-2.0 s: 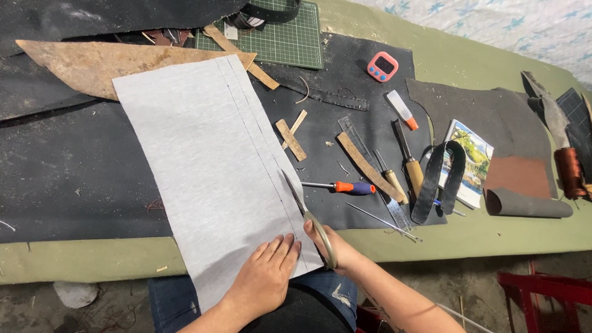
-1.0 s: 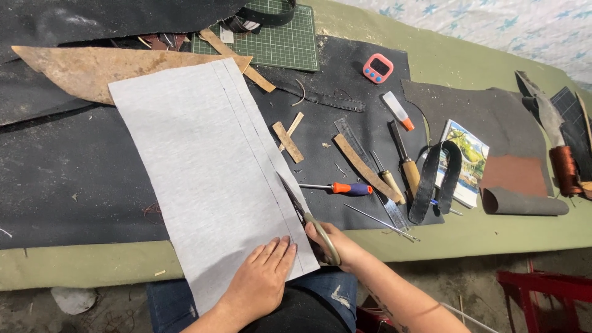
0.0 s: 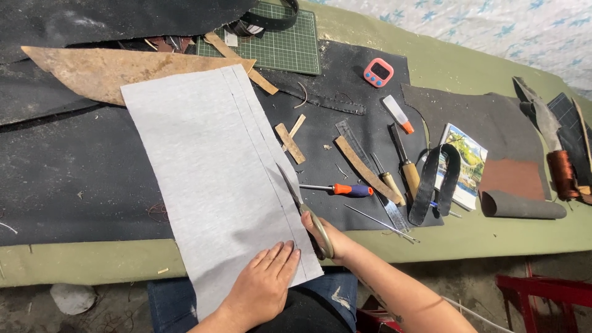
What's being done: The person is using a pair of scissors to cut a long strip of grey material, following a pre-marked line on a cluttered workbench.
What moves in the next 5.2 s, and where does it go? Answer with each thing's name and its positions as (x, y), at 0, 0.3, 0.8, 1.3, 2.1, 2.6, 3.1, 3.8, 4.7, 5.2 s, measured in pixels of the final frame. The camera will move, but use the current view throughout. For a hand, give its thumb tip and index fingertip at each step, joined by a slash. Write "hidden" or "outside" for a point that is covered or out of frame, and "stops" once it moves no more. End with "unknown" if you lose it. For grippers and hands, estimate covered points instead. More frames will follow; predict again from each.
metal scissors: (303, 208) (303, 208) (305, 205) (307, 205) (306, 206) (306, 205) (307, 210) (311, 222) stops
light grey sheet with marked lines and black underside: (219, 180) (219, 180) (220, 179) (224, 181) (224, 181) (223, 179) (215, 174) (229, 188) stops
left hand: (286, 279)/(298, 252) (287, 279)/(299, 252) (289, 279)/(301, 253) (293, 279)/(305, 253) (293, 278)/(305, 252) (288, 279)/(302, 252) (201, 232)/(204, 235) (288, 285)/(286, 268) (235, 219)/(217, 201) (200, 225)/(184, 204)
right hand: (304, 211)/(299, 229) (302, 210)/(295, 227) (307, 208)/(297, 210) (309, 204)/(288, 212) (303, 207)/(302, 217) (304, 209)/(298, 223) (302, 214)/(302, 234) (308, 225)/(307, 241) (307, 229)/(306, 244) (307, 232)/(305, 243)

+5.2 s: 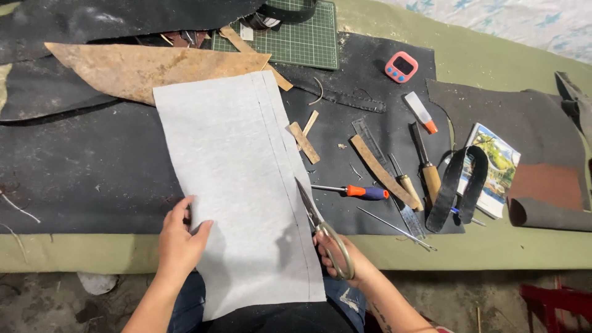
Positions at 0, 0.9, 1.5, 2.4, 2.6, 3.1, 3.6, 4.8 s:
metal scissors: (321, 225) (316, 241) (315, 239) (314, 239) (313, 237) (306, 224) stops
light grey sheet with marked lines and black underside: (239, 189) (221, 193) (223, 195) (219, 195) (217, 195) stops
left hand: (209, 223)/(194, 201) (304, 269)/(285, 223) (299, 276)/(295, 242) (294, 273)/(294, 257) (292, 275)/(294, 257) (290, 280)/(294, 258) stops
right hand: (316, 234)/(314, 245) (313, 258)/(309, 254) (312, 254)/(309, 255) (315, 260)/(315, 247) (316, 259)/(310, 245) (308, 241)/(294, 232) (315, 242)/(293, 240) (314, 235)/(294, 235)

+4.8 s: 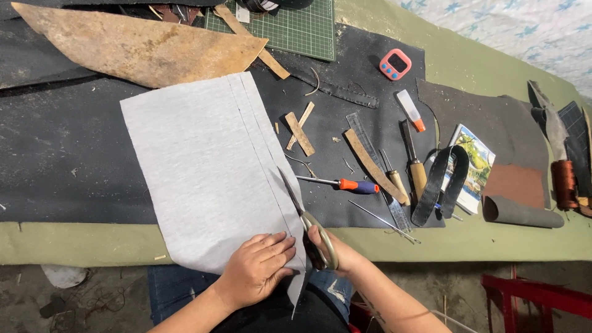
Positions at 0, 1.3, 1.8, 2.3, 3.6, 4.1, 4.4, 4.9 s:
metal scissors: (304, 216) (303, 213) (301, 213) (299, 207) (299, 208) (298, 208) (296, 200) (293, 194)
left hand: (293, 270)/(295, 251) (293, 272)/(296, 253) (289, 272)/(293, 251) (289, 277)/(293, 255) (289, 274)/(293, 254) (287, 274)/(291, 253) (287, 281)/(291, 259) (287, 285)/(292, 263)
right hand: (311, 226)/(287, 226) (302, 219)/(289, 230) (304, 219)/(285, 227) (302, 215)/(281, 216) (295, 213)/(295, 233) (297, 215)/(291, 225) (295, 209)/(288, 218) (295, 205)/(277, 211)

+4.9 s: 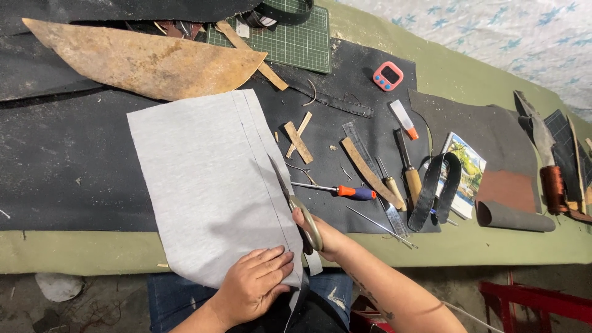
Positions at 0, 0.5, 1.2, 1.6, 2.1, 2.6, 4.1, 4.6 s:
light grey sheet with marked lines and black underside: (214, 203) (214, 204) (213, 206) (213, 205) (215, 208) (219, 212) (222, 210) (229, 210)
left hand: (290, 288)/(294, 266) (291, 289)/(294, 267) (291, 289)/(294, 268) (291, 289)/(295, 268) (292, 293)/(296, 272) (294, 300)/(297, 278) (300, 298)/(299, 276) (281, 259)/(280, 244)
right hand: (296, 209)/(277, 217) (293, 206)/(278, 216) (291, 206)/(279, 220) (290, 207)/(286, 219) (294, 205)/(289, 215) (294, 190)/(272, 206) (288, 195)/(287, 200) (291, 212)/(291, 226)

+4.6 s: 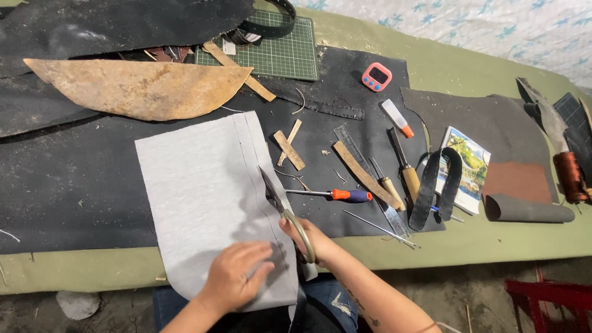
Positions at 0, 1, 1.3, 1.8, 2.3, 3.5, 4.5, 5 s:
metal scissors: (284, 212) (300, 222) (302, 222) (304, 223) (304, 225) (287, 250) (290, 243) (290, 242)
light grey sheet with marked lines and black underside: (217, 220) (229, 225) (230, 225) (234, 225) (229, 222) (211, 244) (216, 246) (221, 247)
left hand: (272, 265)/(271, 250) (199, 226)/(178, 205) (187, 211)/(167, 196) (172, 207)/(160, 199) (187, 220)/(179, 206) (248, 244)/(246, 220) (260, 251)/(263, 228) (253, 256)/(267, 232)
right hand: (282, 218)/(285, 233) (300, 227)/(295, 242) (300, 227)/(296, 242) (301, 227)/(298, 244) (302, 237)/(297, 247) (293, 267)/(283, 263) (301, 263)/(285, 250) (301, 254)/(279, 253)

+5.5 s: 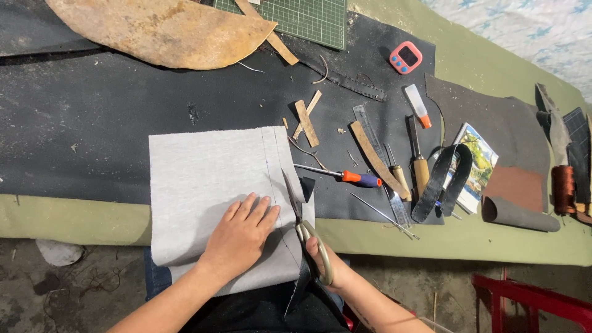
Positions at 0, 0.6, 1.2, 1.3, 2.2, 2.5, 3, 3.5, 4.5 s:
right hand: (314, 237)/(283, 229) (306, 231)/(283, 229) (302, 229)/(282, 229) (302, 229)/(282, 229) (305, 219)/(278, 224) (305, 225)/(280, 223) (303, 225)/(281, 223) (307, 219)/(290, 237) (303, 217)/(289, 234)

